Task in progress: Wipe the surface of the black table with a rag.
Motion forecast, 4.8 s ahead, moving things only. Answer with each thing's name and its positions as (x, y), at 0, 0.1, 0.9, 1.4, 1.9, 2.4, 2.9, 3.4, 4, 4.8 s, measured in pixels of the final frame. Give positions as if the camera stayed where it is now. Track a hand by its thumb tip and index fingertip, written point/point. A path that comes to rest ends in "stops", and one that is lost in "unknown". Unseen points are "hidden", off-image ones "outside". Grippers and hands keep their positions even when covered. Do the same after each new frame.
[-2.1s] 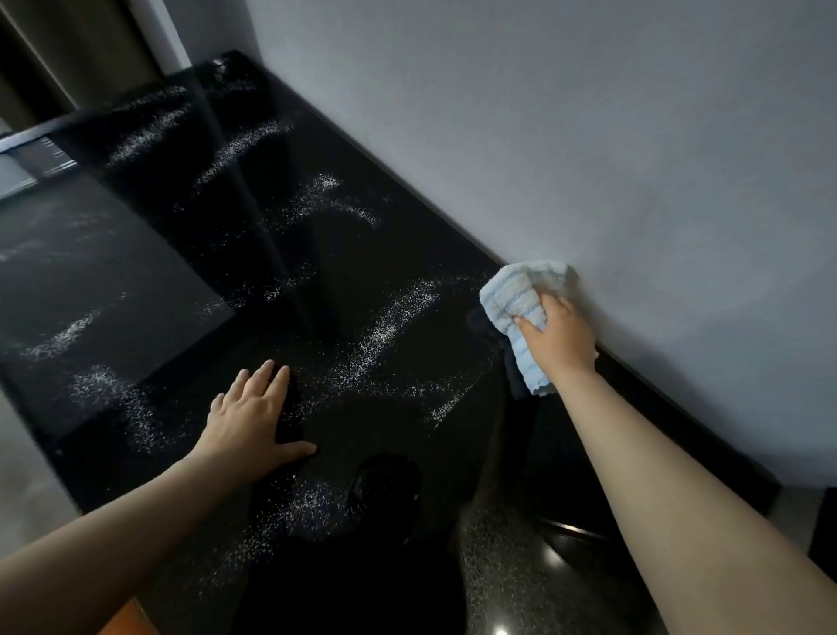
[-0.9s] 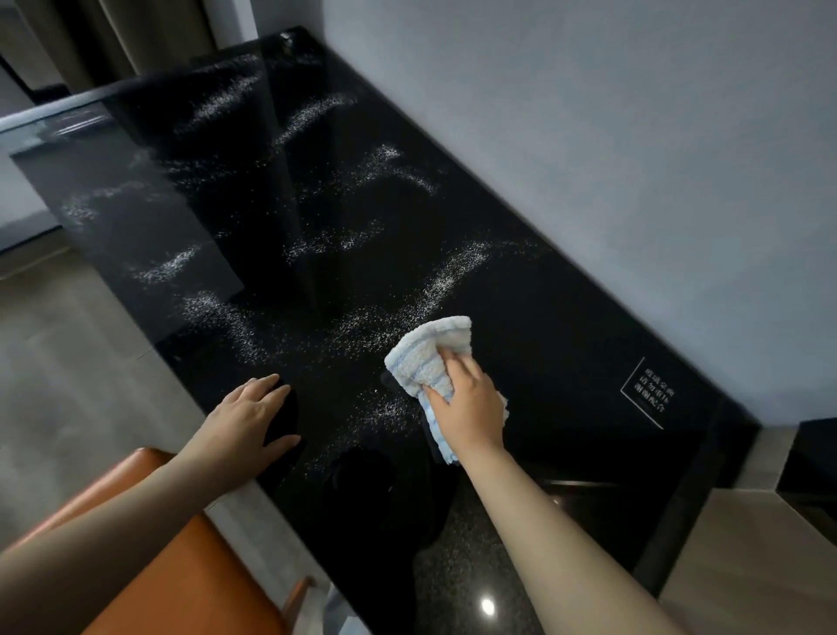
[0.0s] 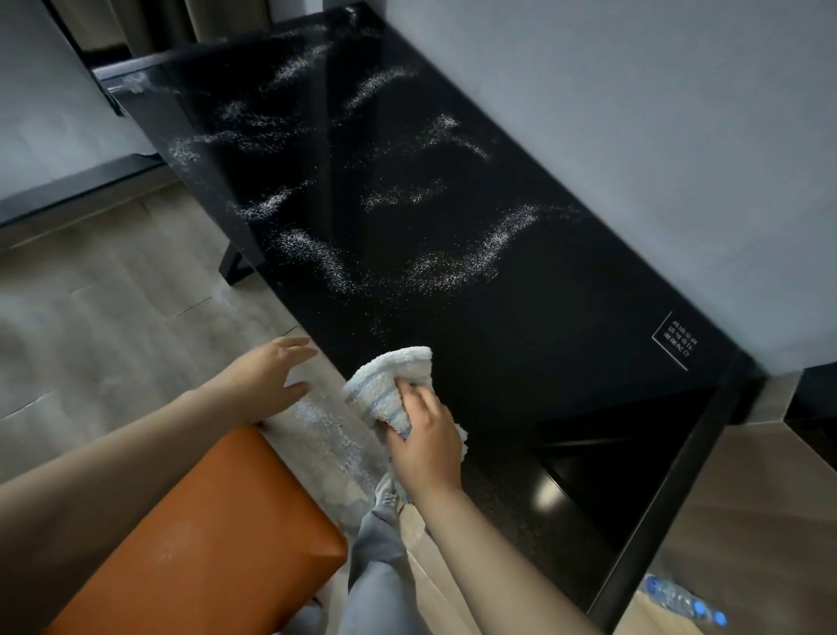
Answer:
light blue striped rag: (396, 395) (380, 405) (503, 338) (595, 241) (590, 191) (565, 206) (519, 234) (473, 278) (392, 347) (335, 405)
left hand: (313, 382)/(319, 342) (292, 397)/(299, 357) (324, 385)/(327, 342) (434, 308)/(422, 275) (458, 310)/(428, 239) (457, 314)/(429, 239) (440, 311)/(416, 245) (357, 336)/(341, 280) (313, 338)/(311, 295) (216, 407)/(217, 361)
right hand: (380, 422)/(398, 375) (367, 433)/(385, 385) (504, 330)/(519, 320) (599, 235)/(607, 226) (597, 187)/(594, 173) (564, 203)/(564, 200) (517, 236)/(520, 224) (467, 281)/(476, 255) (386, 360)/(397, 321) (335, 399)/(339, 378)

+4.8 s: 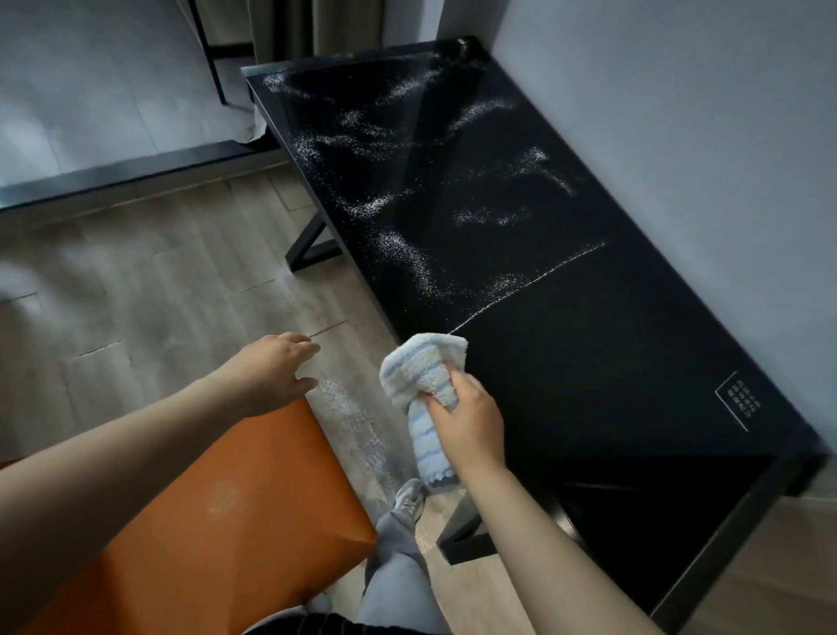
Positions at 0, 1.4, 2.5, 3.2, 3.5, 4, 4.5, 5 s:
light blue striped rag: (424, 395) (659, 216) (590, 243) (532, 274) (501, 291) (446, 327) (395, 380) (409, 455)
left hand: (320, 377)/(322, 336) (532, 316)/(509, 247) (518, 297)/(496, 245) (418, 318)/(409, 270) (409, 316)/(405, 272) (370, 335)/(369, 299) (315, 395)/(308, 367) (275, 478)/(261, 435)
right hand: (426, 390)/(430, 372) (668, 213)/(665, 211) (589, 243)/(593, 227) (524, 280)/(538, 256) (492, 300)/(507, 271) (437, 339)/(453, 304) (395, 375)/(394, 360) (413, 447)/(410, 448)

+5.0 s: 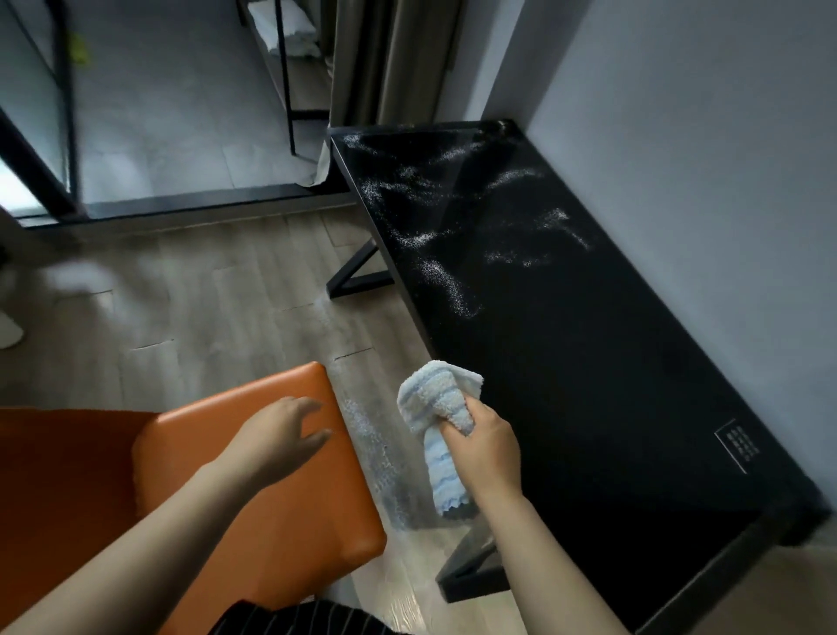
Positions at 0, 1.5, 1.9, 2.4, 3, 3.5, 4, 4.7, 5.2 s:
light blue striped rag: (439, 422) outside outside outside outside (48, 178) (202, 180) (418, 189) (520, 210)
left hand: (333, 425)/(322, 394) outside outside outside outside (19, 97)/(70, 92) (185, 105)/(215, 109) (394, 139)/(418, 142) (470, 167)/(486, 169)
right hand: (443, 415)/(441, 417) outside outside outside (11, 256)/outside (68, 169)/(54, 174) (220, 172)/(214, 179) (433, 185)/(431, 190) (531, 203)/(532, 214)

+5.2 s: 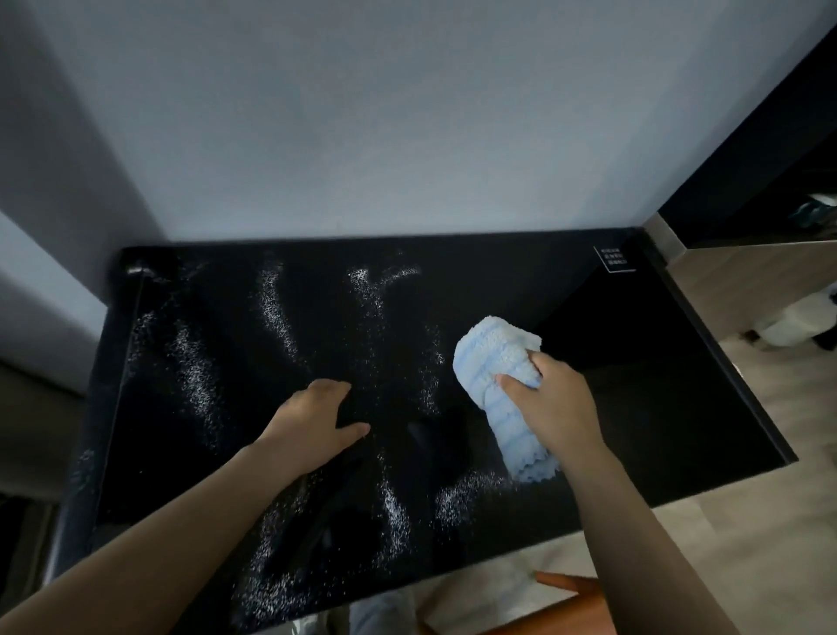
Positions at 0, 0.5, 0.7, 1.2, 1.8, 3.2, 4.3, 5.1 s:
light blue striped rag: (502, 390) (457, 258) (444, 245) (434, 246) (444, 278) (497, 451) (514, 412) (411, 238)
left hand: (371, 422)/(352, 384) (384, 374)/(362, 309) (387, 381)/(357, 312) (388, 384)/(355, 315) (388, 383)/(357, 314) (388, 480)/(379, 387) (390, 436)/(368, 371) (360, 393)/(325, 321)
right hand: (500, 372)/(515, 378) (461, 251)/(467, 256) (449, 237)/(452, 242) (429, 241)/(438, 232) (436, 275)/(449, 259) (492, 450)/(508, 422) (522, 402)/(524, 398) (413, 231)/(416, 233)

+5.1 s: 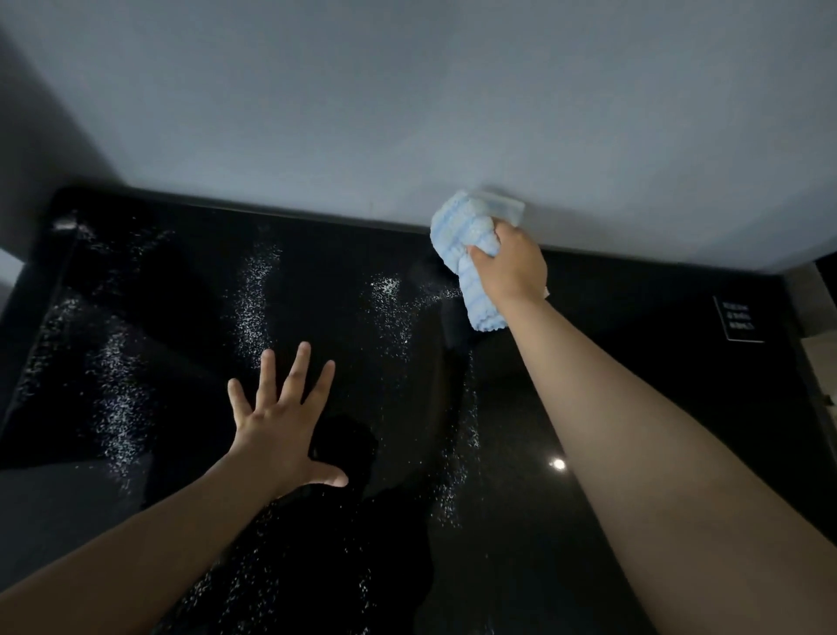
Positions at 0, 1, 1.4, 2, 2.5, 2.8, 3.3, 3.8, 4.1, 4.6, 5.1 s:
light blue striped rag: (472, 251) (460, 327) (461, 392) (463, 508) outside outside outside outside outside (457, 413) (429, 258)
left hand: (352, 483)/(323, 358) (351, 483)/(326, 358) (351, 481)/(329, 365) outside/(299, 504) outside/(305, 505) outside/(306, 503) outside/(308, 507) outside/(309, 508) outside/(295, 514) (282, 544)/(267, 426) (297, 488)/(268, 364)
right hand: (478, 243)/(481, 245) (454, 321)/(469, 301) (456, 389)/(476, 360) (457, 503)/(483, 467) outside/(490, 599) outside outside outside outside (456, 403)/(475, 381) (425, 249)/(438, 235)

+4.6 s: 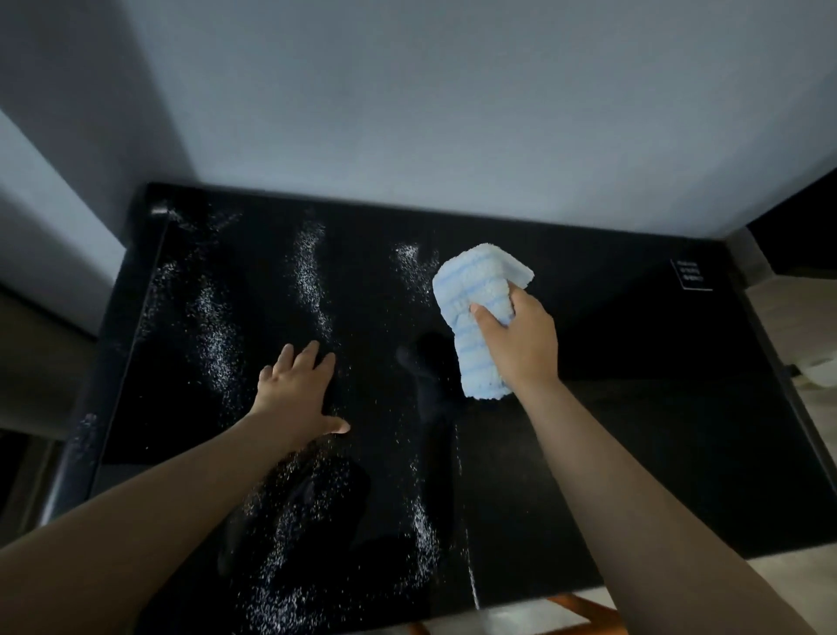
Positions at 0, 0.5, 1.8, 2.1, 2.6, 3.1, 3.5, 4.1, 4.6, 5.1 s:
light blue striped rag: (477, 313) (442, 222) (435, 279) (440, 317) (448, 370) (450, 426) (454, 488) (461, 584) outside (482, 465)
left hand: (353, 425)/(332, 345) (355, 396)/(325, 306) (353, 394)/(326, 306) (352, 394)/(326, 305) (358, 446)/(327, 357) (341, 510)/(314, 402) stops
right hand: (477, 302)/(488, 291) (440, 213)/(447, 204) (426, 275)/(444, 258) (431, 312)/(450, 290) (440, 366)/(460, 337) (443, 420)/(468, 388) (447, 479)/(476, 444) (457, 579)/(484, 534) outside/(500, 609) (484, 459)/(500, 449)

